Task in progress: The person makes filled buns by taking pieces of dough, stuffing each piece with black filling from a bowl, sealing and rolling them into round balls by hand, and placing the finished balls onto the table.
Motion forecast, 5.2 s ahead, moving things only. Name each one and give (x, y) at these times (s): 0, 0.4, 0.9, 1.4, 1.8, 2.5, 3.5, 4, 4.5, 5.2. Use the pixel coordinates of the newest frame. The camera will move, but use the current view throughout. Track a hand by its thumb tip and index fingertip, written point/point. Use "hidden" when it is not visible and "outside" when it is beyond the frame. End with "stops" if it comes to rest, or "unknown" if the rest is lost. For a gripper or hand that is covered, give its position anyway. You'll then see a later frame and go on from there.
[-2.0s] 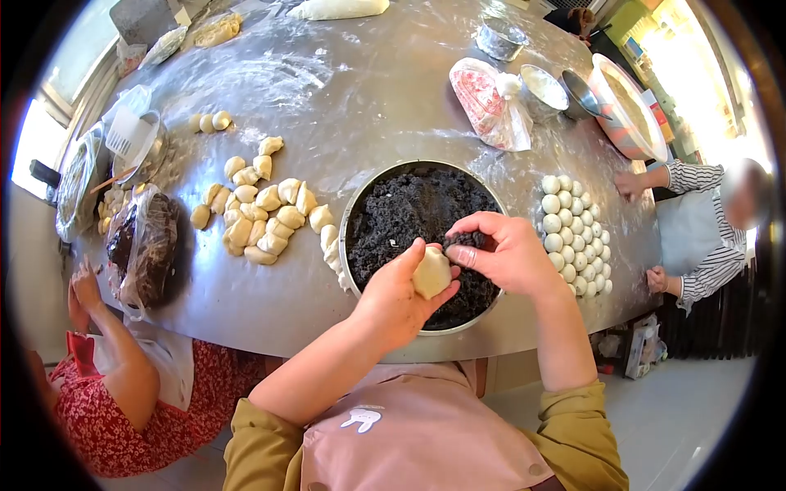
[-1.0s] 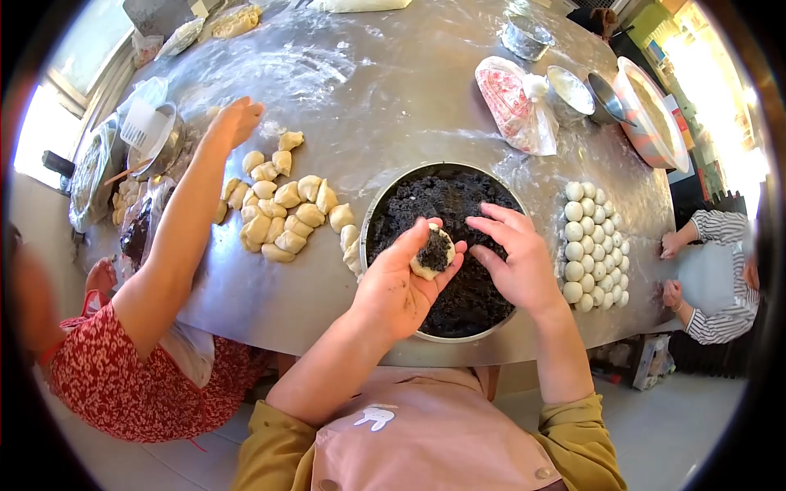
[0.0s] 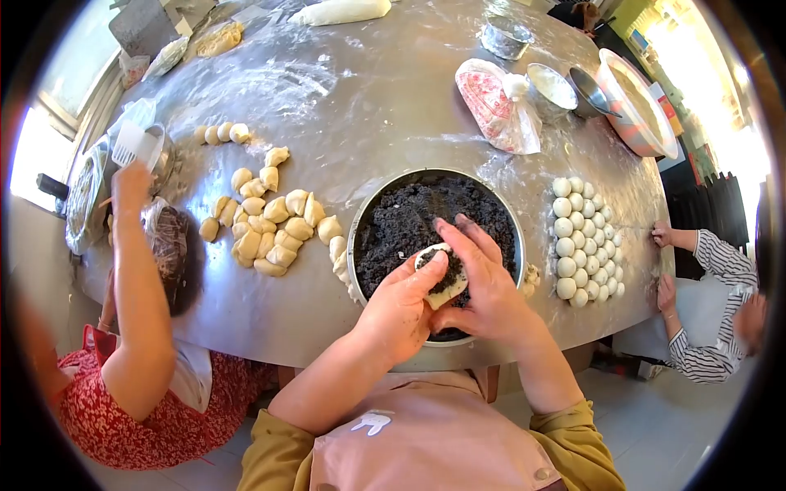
pale dough piece: (441, 275) (441, 284) (441, 271) hidden hidden (413, 275) (427, 284) (419, 291) (409, 290) (431, 290)
left hand: (435, 253)/(452, 247) (442, 275)/(449, 255) (446, 275)/(452, 254) (457, 293)/(465, 250) (410, 256)/(438, 208) (384, 223)/(408, 258) (373, 242)/(446, 250) (352, 272)/(438, 225) (388, 287)/(436, 232) (413, 272)/(434, 225)
right hand: (429, 322)/(449, 233) (445, 315)/(440, 261) (461, 261)/(451, 241) (473, 264)/(439, 241) (474, 248)/(465, 225) (446, 273)/(462, 215) (448, 280)/(429, 264) (427, 286)/(418, 270) (425, 284)/(422, 270) (447, 285)/(423, 270)

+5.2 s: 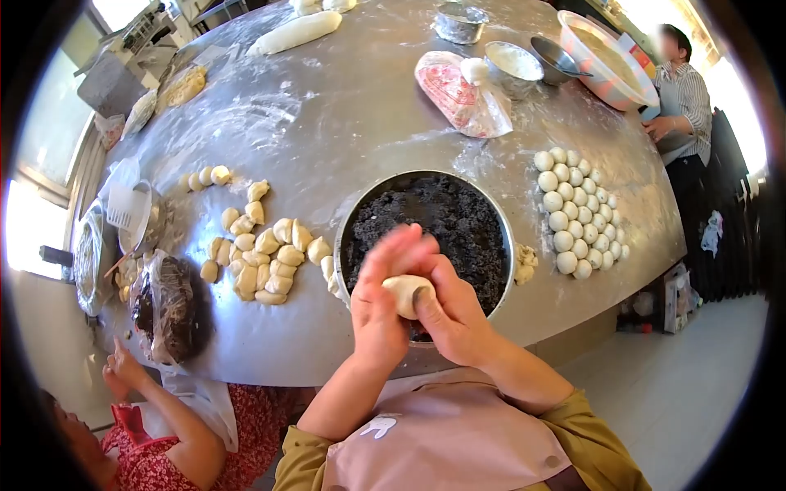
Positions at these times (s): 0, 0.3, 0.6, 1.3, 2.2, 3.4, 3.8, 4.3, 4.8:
pale dough piece: (407, 296) (423, 304) (606, 268) (616, 268) stops
pale dough piece: (270, 297) (270, 297) (270, 297) hidden (272, 301) hidden hidden (302, 344) (362, 311)
left hand: (376, 284)/(398, 233) (403, 283)/(442, 281) (425, 283)/(438, 232) (310, 299)/(334, 268) (283, 300)/(264, 299) (306, 316)/(278, 297) (315, 317)/(277, 296) (305, 343)/(293, 334) (350, 294)/(368, 278)
right hand: (417, 289)/(397, 278) (436, 298)/(422, 272) (623, 260)/(605, 257) (637, 255)/(624, 270) (519, 223)/(503, 217) (498, 226)/(492, 221) (400, 254)/(390, 224) (391, 259)/(397, 246) (421, 263)/(423, 251)

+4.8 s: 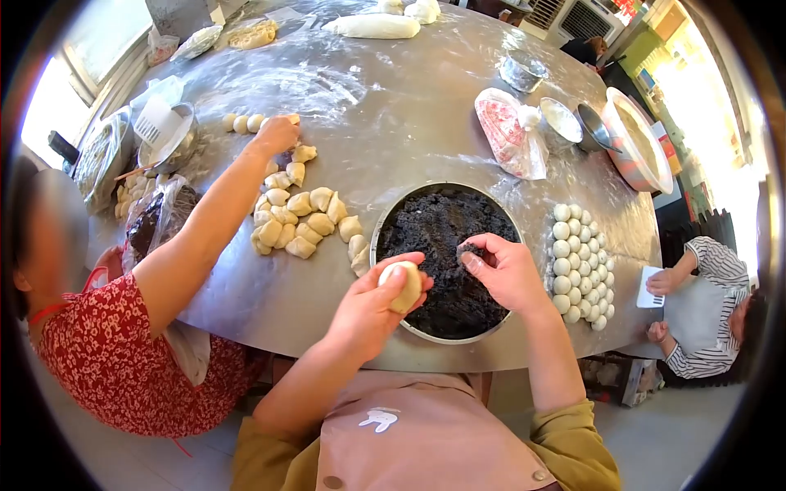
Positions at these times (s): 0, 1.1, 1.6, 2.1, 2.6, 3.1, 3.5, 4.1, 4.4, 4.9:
pale dough piece: (402, 286) (439, 267) (437, 266) (429, 263) (447, 273) (457, 266) (464, 261) (457, 275) (452, 264) (459, 269)
clump of black filling: (469, 254) (451, 265) (444, 265) (433, 263) (449, 274) (459, 267) (466, 262) hidden hidden hidden
left hand: (400, 266)/(416, 258) (428, 247)/(442, 243) (434, 249)/(442, 241) (418, 244)/(440, 239) (447, 265)/(452, 254) (445, 263)/(458, 250) (456, 265)/(464, 241) (457, 282)/(449, 219) (434, 249)/(446, 220) (476, 261)/(477, 246)
right hand: (463, 259)/(464, 250) (463, 275)/(462, 259) (459, 271)/(464, 259) (472, 265)/(471, 247) (444, 289)/(446, 240) (464, 260)/(448, 254) (494, 237)/(474, 226) (467, 244)/(443, 255) (448, 255)/(451, 224) (545, 244)/(490, 193)

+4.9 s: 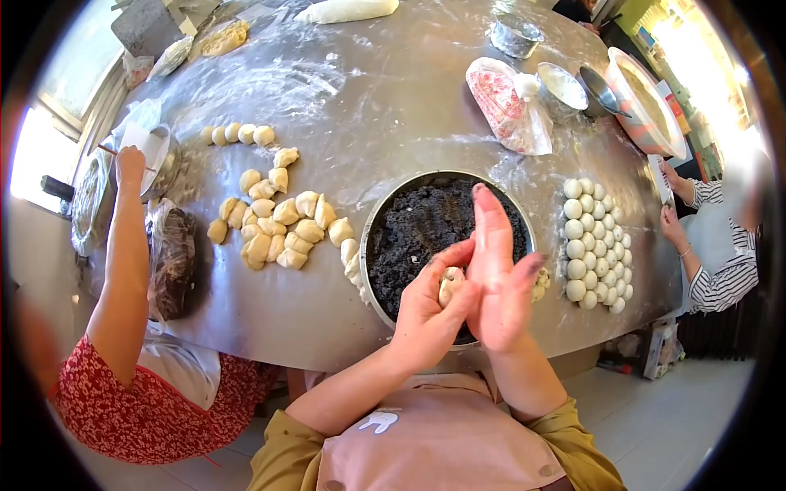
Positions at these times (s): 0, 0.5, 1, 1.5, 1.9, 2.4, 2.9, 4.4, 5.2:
pale dough piece: (451, 286) (412, 273) (418, 279) (420, 282) (415, 287) (430, 291) (565, 276) hidden hidden
left hand: (471, 273)/(473, 252) (379, 260)/(421, 229) (395, 270)/(433, 236) (405, 262)/(435, 232) (417, 276)/(437, 238) (383, 286)/(416, 227) (486, 316)/(481, 235) (266, 267)/(241, 239) (315, 295)/(299, 285)
right hand: (550, 259)/(483, 190) (427, 270)/(419, 256) (428, 278)/(416, 258) (449, 266)/(422, 269) (439, 272)/(419, 257) (437, 296)/(424, 271) (585, 261)/(555, 260) (571, 252)/(555, 237) (524, 255)/(519, 244)

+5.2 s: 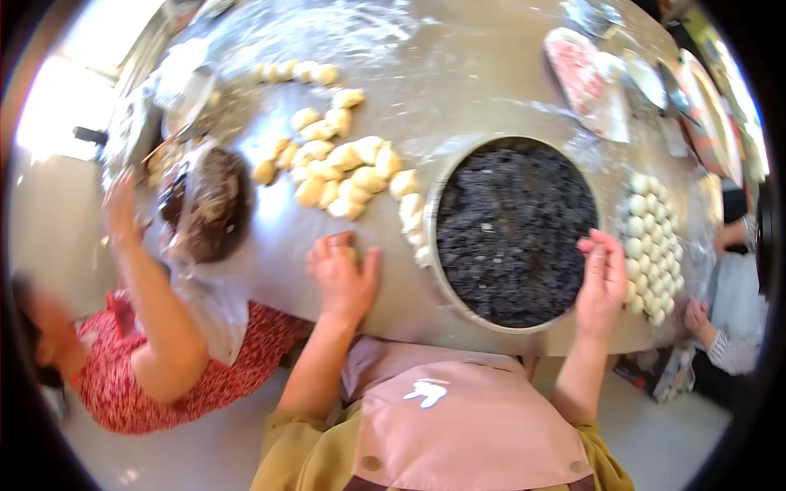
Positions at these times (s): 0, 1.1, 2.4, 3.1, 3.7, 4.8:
pale dough piece: hidden (338, 278) (509, 249) (510, 240) (529, 256) (566, 249)
clump of black filling: hidden hidden (523, 242) (517, 241) (537, 261) (568, 248)
left hand: (367, 251)/(350, 238) (341, 279)/(331, 261) (494, 213)/(516, 212) (504, 211)/(523, 209) (530, 230)/(542, 230) (514, 223)/(533, 208)
right hand: (598, 246)/(594, 232) (509, 185)/(521, 170) (532, 253)/(536, 225) (565, 226)/(561, 211) (509, 290)/(552, 219) (611, 232)/(581, 213)

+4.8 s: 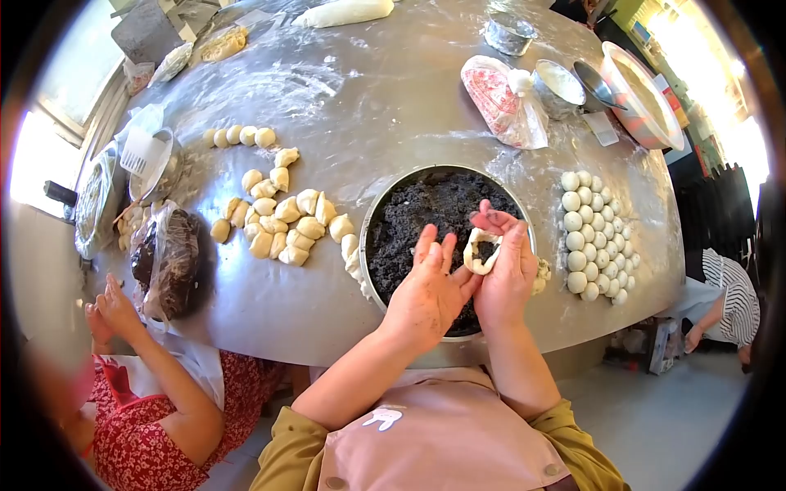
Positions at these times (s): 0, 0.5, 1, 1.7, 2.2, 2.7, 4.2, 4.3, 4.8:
pale dough piece: (483, 252) (455, 263) (454, 272) (415, 267) (388, 264) (395, 276) hidden hidden (647, 243)
left hand: (428, 240)/(448, 224) (454, 258)/(473, 255) (443, 267)/(458, 249) (459, 265)/(469, 228) (391, 227)/(421, 265) (396, 247)/(420, 261) (428, 255)/(461, 269) (442, 264)/(468, 249) (319, 275)/(335, 255)
right hand: (521, 227)/(489, 218) (467, 265)/(453, 244) (481, 257)/(468, 208) (507, 236)/(494, 194) (476, 247)/(472, 199) (423, 276)/(396, 256) (461, 270)/(427, 260) (471, 258)/(439, 254) (653, 234)/(651, 241)

